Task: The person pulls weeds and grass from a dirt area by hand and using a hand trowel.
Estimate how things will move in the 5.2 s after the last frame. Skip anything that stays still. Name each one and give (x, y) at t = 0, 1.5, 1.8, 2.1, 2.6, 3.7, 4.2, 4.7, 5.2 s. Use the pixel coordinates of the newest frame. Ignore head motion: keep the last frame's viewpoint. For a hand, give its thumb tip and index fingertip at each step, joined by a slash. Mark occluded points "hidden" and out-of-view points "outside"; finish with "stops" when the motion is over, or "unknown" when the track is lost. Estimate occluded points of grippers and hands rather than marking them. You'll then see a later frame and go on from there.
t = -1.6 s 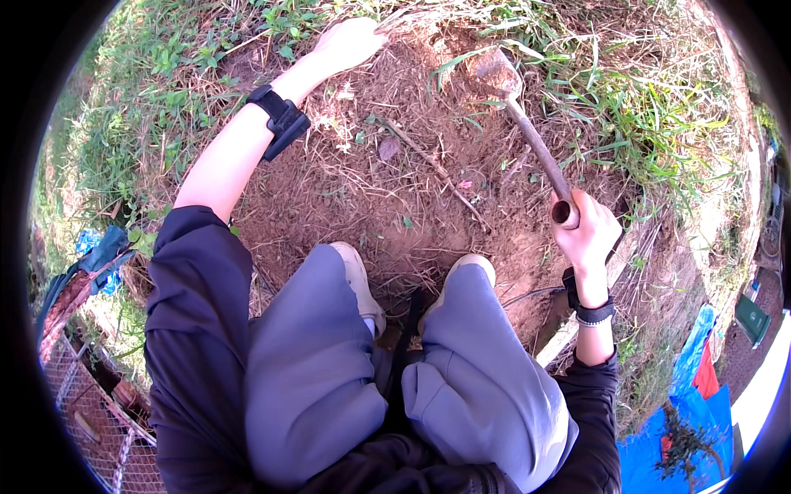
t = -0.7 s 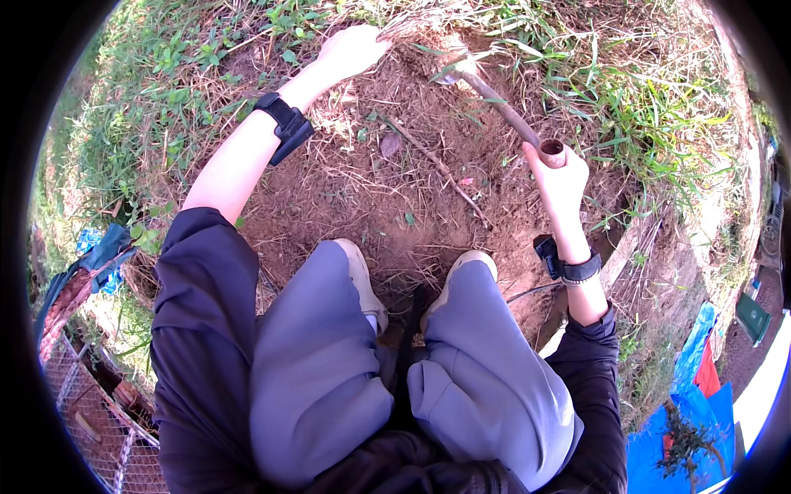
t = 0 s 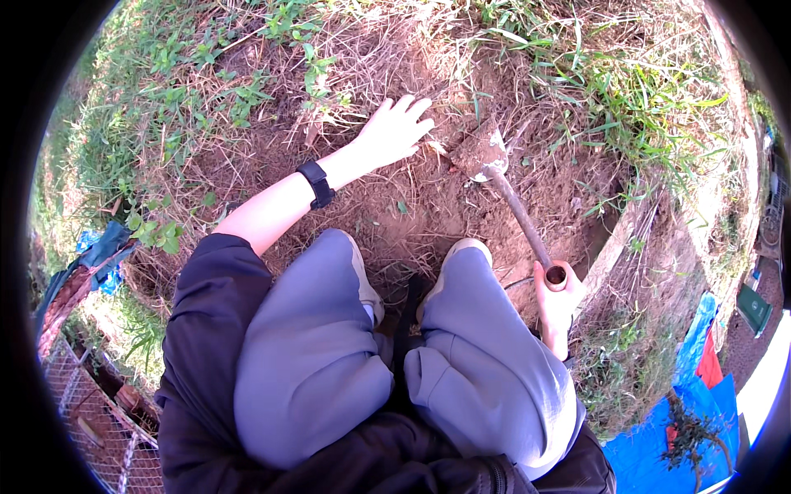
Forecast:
rusty metal hand hoe: (510, 200) (465, 217) (468, 239) (450, 221) (483, 244) (470, 240) (457, 213) (460, 227) (455, 220)
small wisp of grass and dry stems: hidden (368, 96) (339, 59) hidden hidden hidden hidden hidden hidden
small weed tuft with roots: hidden hidden hidden hidden (374, 146) (378, 138) (378, 140) (393, 141) (389, 150)
left hand: (415, 147)/(426, 121) (382, 100)/(378, 92) (329, 65)/(327, 54) (386, 175)/(394, 143) (371, 155)/(366, 154) (373, 149)/(371, 147) (373, 149)/(370, 151) (392, 151)/(380, 147) (382, 154)/(377, 147)
right hand: (537, 265)/(547, 267) (492, 272)/(505, 275) (501, 287)/(511, 284) (482, 266)/(496, 267) (513, 291)/(522, 290) (513, 281)/(523, 280) (495, 246)/(511, 246) (499, 268)/(512, 268) (496, 251)/(511, 253)

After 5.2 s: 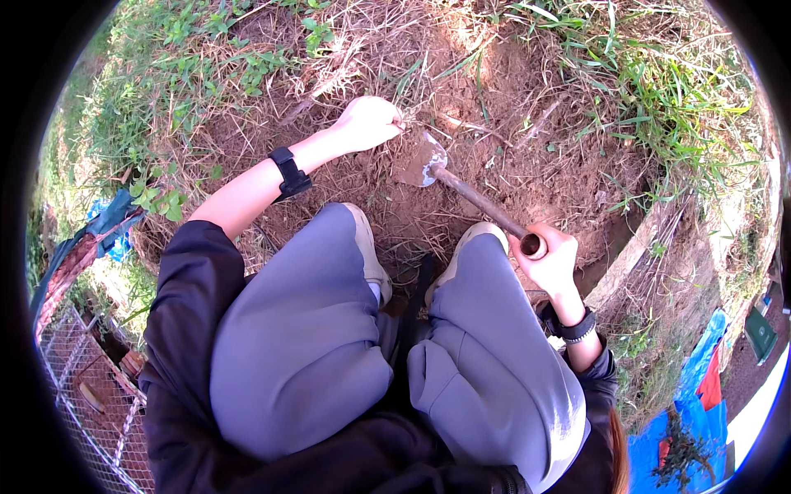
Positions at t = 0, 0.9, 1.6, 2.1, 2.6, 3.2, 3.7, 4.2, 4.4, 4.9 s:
rusty metal hand hoe: (471, 195) (495, 214) (486, 200) (498, 206) (509, 211) stops
thin brown stick: (461, 123) (461, 123) (461, 123) (461, 123) (461, 123) (450, 56) (448, 87) (462, 83) (465, 75) (693, 154)
small weed tuft with roots: (405, 119) (403, 123) (372, 101) hidden hidden hidden hidden hidden hidden hidden
small green grass sprig: hidden hidden hidden (416, 121) (372, 20) (362, 43) (361, 48) (355, 55) (351, 48) outside
left hand: (397, 122)/(393, 116) (394, 137)/(391, 131) (366, 108)/(361, 100) (374, 139)/(399, 119) (359, 51)/(370, 26) (372, 69)/(377, 40) (384, 79)/(392, 25) (387, 82)/(397, 25) (387, 76)/(393, 16) outside
right hand: (512, 232)/(528, 235) (539, 264)/(554, 266) (524, 244)/(539, 245) unknown

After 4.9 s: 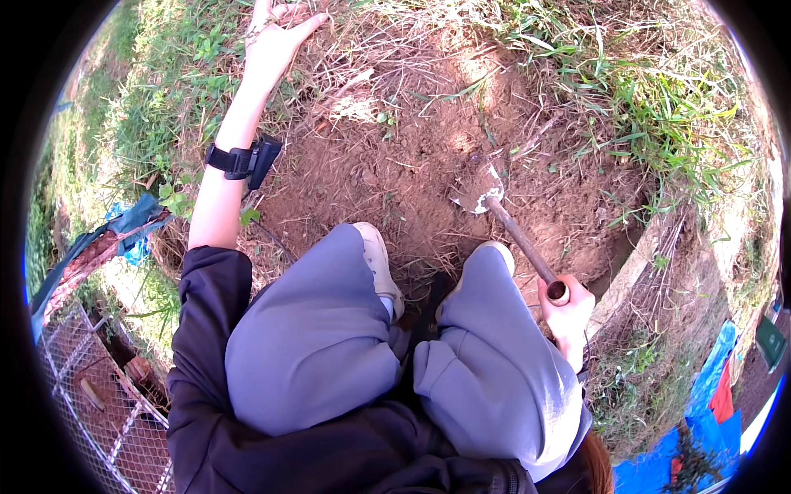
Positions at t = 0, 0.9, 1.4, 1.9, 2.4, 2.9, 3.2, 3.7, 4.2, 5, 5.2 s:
rusty metal hand hoe: (514, 230) (522, 240) (544, 252) (553, 225) (582, 237) (618, 183) (615, 237) (606, 266) (600, 301) (647, 211) (635, 223)
thin brown stick: (643, 151) (779, 247) hidden hidden hidden hidden hidden hidden hidden hidden hidden
left hand: (323, 18)/outside (753, 306)/(757, 227) (650, 174)/(641, 164) (585, 83)/(598, 96) (457, 112)/(469, 85) (502, 119)/(515, 103) (605, 141)/(617, 141) (621, 180)/(634, 195) (620, 178)/(626, 186) (634, 102)/(638, 100) (628, 90)/(634, 90)
right hand: (543, 282)/(553, 284) (539, 291)/(550, 291) (555, 303)/(563, 300) (567, 287)/(574, 295) (589, 291)/(587, 304) (615, 226)/(612, 234) (613, 275)/(610, 282) (600, 308)/(596, 314) (584, 343)/(580, 352) (638, 240)/(631, 250) (625, 257)/(619, 264)

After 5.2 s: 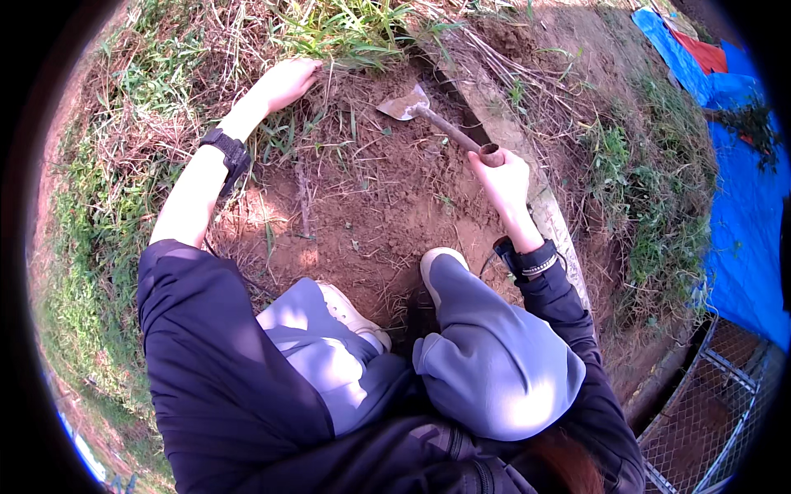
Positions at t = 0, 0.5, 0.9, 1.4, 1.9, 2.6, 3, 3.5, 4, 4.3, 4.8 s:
rusty metal hand hoe: (444, 125) (439, 112) (437, 119) (435, 122) (429, 115) (444, 130) (443, 108) (443, 116) (436, 116) (435, 119) (436, 126)
bunch of long green and dry grass: hidden hidden hidden (363, 40) (346, 58) (351, 63) (354, 63) (351, 61) stops
left hand: (311, 75)/(316, 63) (313, 69)/(308, 65) (335, 98)/(346, 69) (389, 59)/(400, 45) (376, 74)/(370, 76) (366, 66)/(360, 77) (376, 70)/(369, 80) (373, 77)/(369, 78) (372, 76)/(368, 76) (375, 78)/(372, 78) (380, 82)/(375, 84)
right hand: (471, 155)/(479, 160) (462, 140)/(471, 148) (459, 149)/(469, 155) (454, 153)/(462, 160) (456, 147)/(466, 156) (474, 168)/(490, 175) (472, 132)/(485, 139) (468, 143)/(479, 149) (457, 141)/(468, 149) (458, 147)/(469, 152) (454, 154)/(465, 161)

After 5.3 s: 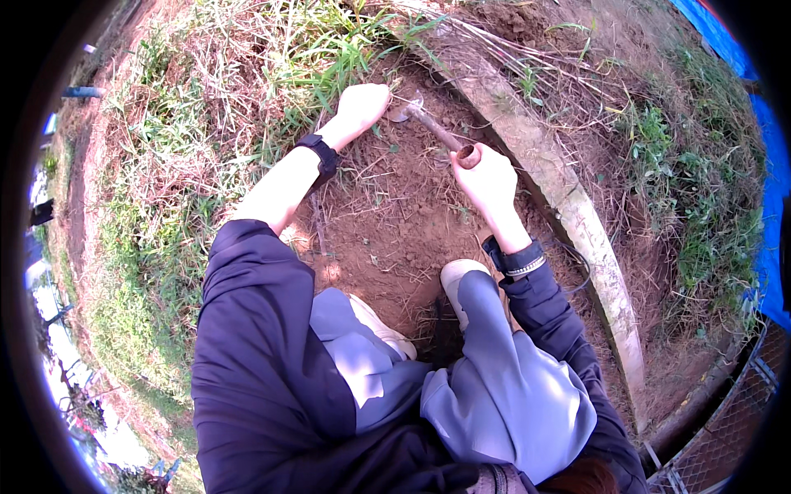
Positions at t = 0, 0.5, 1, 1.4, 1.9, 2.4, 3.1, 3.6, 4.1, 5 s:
rusty metal hand hoe: (434, 127) (437, 127) (437, 144) (439, 144) (436, 143) (435, 141) (439, 143) (469, 159) (463, 164) (417, 151)
bunch of long green and dry grass: (344, 80) (339, 87) (314, 118) (309, 135) (312, 147) (312, 132) (329, 126) (316, 113) (306, 123) (287, 123)
left hand: (384, 99)/(377, 102) (376, 107)/(364, 109) (330, 138)/(315, 140) (330, 162)/(318, 161) (334, 177)/(321, 179) (337, 172)/(340, 145) (362, 161)/(362, 156) (324, 150)/(328, 137) (297, 152)/(305, 141) (261, 139)/(269, 124)
right hand: (456, 155)/(470, 164) (460, 153)/(475, 163) (461, 176)/(476, 182) (462, 178)/(478, 185) (460, 176)/(476, 184) (462, 176)/(478, 183) (467, 174)/(483, 180) (510, 189)/(527, 194) (504, 189)/(523, 193) (449, 180)/(462, 182)

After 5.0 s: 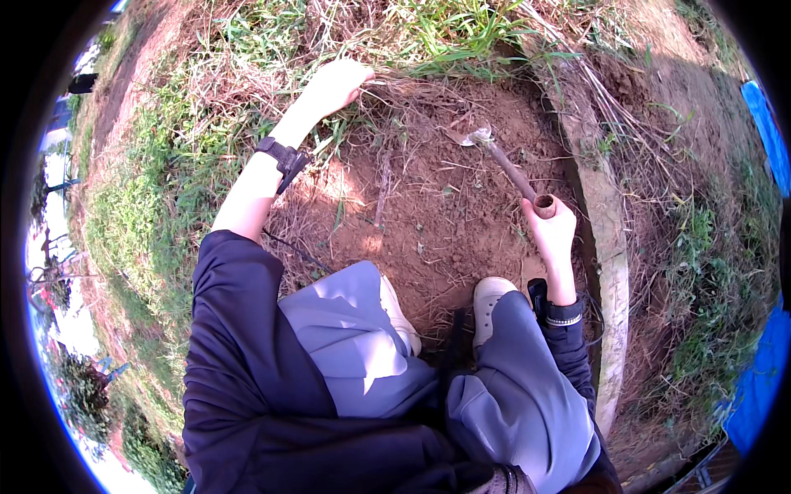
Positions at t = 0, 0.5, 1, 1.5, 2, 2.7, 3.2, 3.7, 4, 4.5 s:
rusty metal hand hoe: (506, 163) (506, 169) (502, 166) (501, 169) (506, 175) (514, 184) (476, 177) (481, 184) (516, 233) (606, 261)
bunch of long green and dry grass: (386, 82) (343, 86) (377, 119) (381, 116) (378, 107) (357, 107) (349, 96) (358, 118) stops
left hand: (355, 86)/(370, 74) (304, 97)/(311, 79) (407, 161)/(423, 133) (380, 132)/(380, 130) (352, 111)/(359, 98) (343, 119)/(335, 115) (342, 112)/(320, 110) (387, 134)/(393, 106) (421, 145)/(443, 128) (424, 144)/(428, 139)
right hand: (525, 202)/(535, 208) (523, 208)/(533, 213) (520, 209)/(529, 214) (519, 212)/(528, 217) (528, 218)/(538, 222) (542, 230)/(553, 238) (502, 210)/(514, 217) (517, 225)/(522, 238) (551, 288)/(562, 286) (618, 328)/(622, 333)

